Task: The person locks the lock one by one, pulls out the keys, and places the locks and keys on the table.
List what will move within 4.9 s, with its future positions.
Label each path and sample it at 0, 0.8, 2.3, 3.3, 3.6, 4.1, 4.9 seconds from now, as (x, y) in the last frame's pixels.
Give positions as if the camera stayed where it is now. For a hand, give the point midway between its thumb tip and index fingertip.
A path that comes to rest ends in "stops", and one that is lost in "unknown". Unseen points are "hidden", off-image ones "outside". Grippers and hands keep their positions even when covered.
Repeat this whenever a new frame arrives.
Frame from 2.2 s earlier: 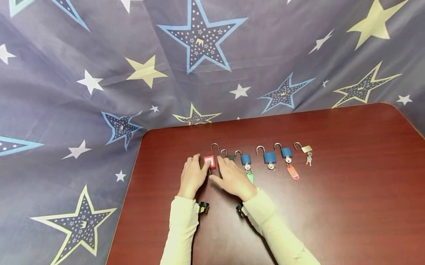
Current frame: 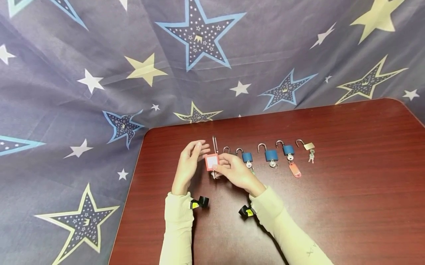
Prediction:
red padlock with white label: (212, 161) (212, 162) (216, 158) (213, 155) (213, 154) (207, 153) (208, 152)
left hand: (199, 143) (203, 142) (206, 149) (202, 147) (201, 147) stops

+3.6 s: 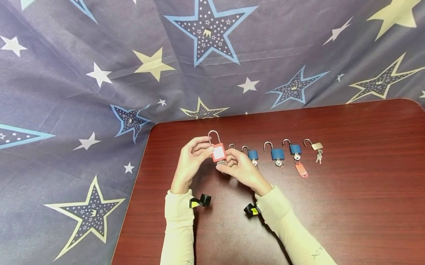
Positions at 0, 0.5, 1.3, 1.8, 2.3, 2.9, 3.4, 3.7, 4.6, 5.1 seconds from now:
red padlock with white label: (218, 152) (213, 150) (214, 149) (215, 149) (217, 147) (213, 141) (203, 141) (205, 143) (211, 153) (212, 155)
silver keys on a ring: (222, 165) (216, 165) (216, 165) (217, 164) (218, 162) (218, 167) (219, 170) (220, 175) (225, 189) (226, 192)
left hand: (207, 143) (202, 142) (204, 143) (204, 142) (206, 141) (200, 137) (191, 137) (193, 139) (201, 148) (203, 151)
right hand: (213, 163) (214, 163) (213, 164) (213, 164) (214, 162) (216, 165) (217, 171) (219, 176) (227, 188) (227, 191)

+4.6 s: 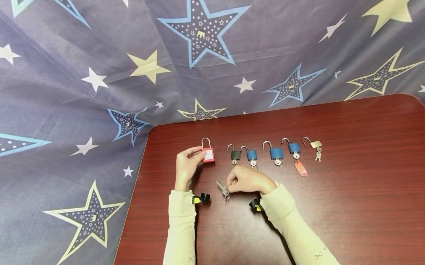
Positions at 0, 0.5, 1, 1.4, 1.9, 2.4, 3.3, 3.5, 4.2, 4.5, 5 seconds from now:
red padlock with white label: (208, 155) (209, 157) (209, 157) (204, 157) (204, 158) (197, 156) stops
left hand: (199, 149) (202, 152) (203, 153) (201, 153) (201, 154) (199, 152) (208, 148) (213, 150) (225, 155) stops
right hand: (226, 189) (226, 193) (227, 192) (227, 194) (226, 193) (223, 183) (229, 161) stops

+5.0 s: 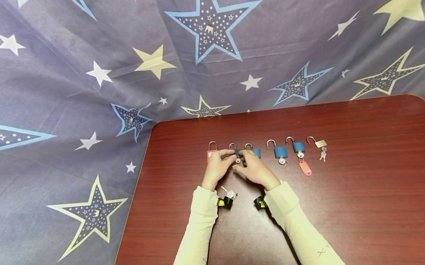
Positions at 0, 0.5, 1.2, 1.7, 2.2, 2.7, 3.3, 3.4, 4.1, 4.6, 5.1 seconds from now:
left hand: (230, 153) (229, 152) (227, 147) (226, 147) (225, 146) (230, 147) (228, 147) (225, 145) (223, 139) stops
right hand: (231, 158) (232, 155) (230, 153) (231, 152) (234, 147) (235, 146) (234, 146) (234, 146) (230, 149) (229, 150) (226, 152)

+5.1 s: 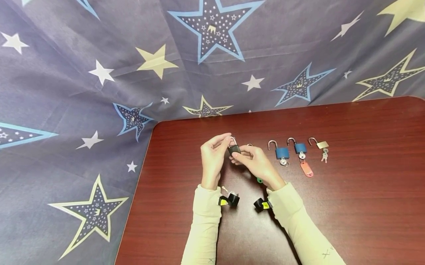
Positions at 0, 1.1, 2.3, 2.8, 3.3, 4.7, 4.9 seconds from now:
black padlock: (234, 149) (234, 151) (235, 153) (236, 152) (244, 144) (237, 142) (237, 142)
small silver key: hidden (239, 160) (239, 162) (240, 162) (246, 153) (237, 150) (238, 151)
left hand: (225, 136) (228, 138) (230, 141) (231, 141) (234, 140) (227, 138) (228, 139)
right hand: (227, 153) (228, 150) (227, 151) (228, 150) (234, 142) (233, 149) (233, 149)

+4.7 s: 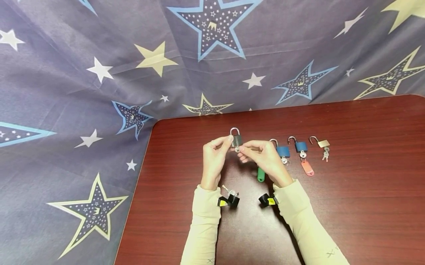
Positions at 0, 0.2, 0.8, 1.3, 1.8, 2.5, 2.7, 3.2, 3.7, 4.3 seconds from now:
black padlock: (237, 141) (237, 141) (237, 141) (234, 139) (223, 137) (227, 142) (228, 143) (232, 149) (234, 153) (235, 156)
small silver key: (238, 149) (238, 150) (237, 150) (236, 152) (232, 157) (235, 177) (238, 180) (240, 188) (241, 191) (241, 191)
left hand: (227, 137) (228, 137) (228, 138) (226, 136) (214, 135) (218, 140) (221, 141) (225, 146) (228, 149) (229, 152)
right hand: (233, 148) (233, 148) (232, 150) (231, 152) (228, 159) (232, 177) (236, 179) (238, 186) (240, 189) (240, 190)

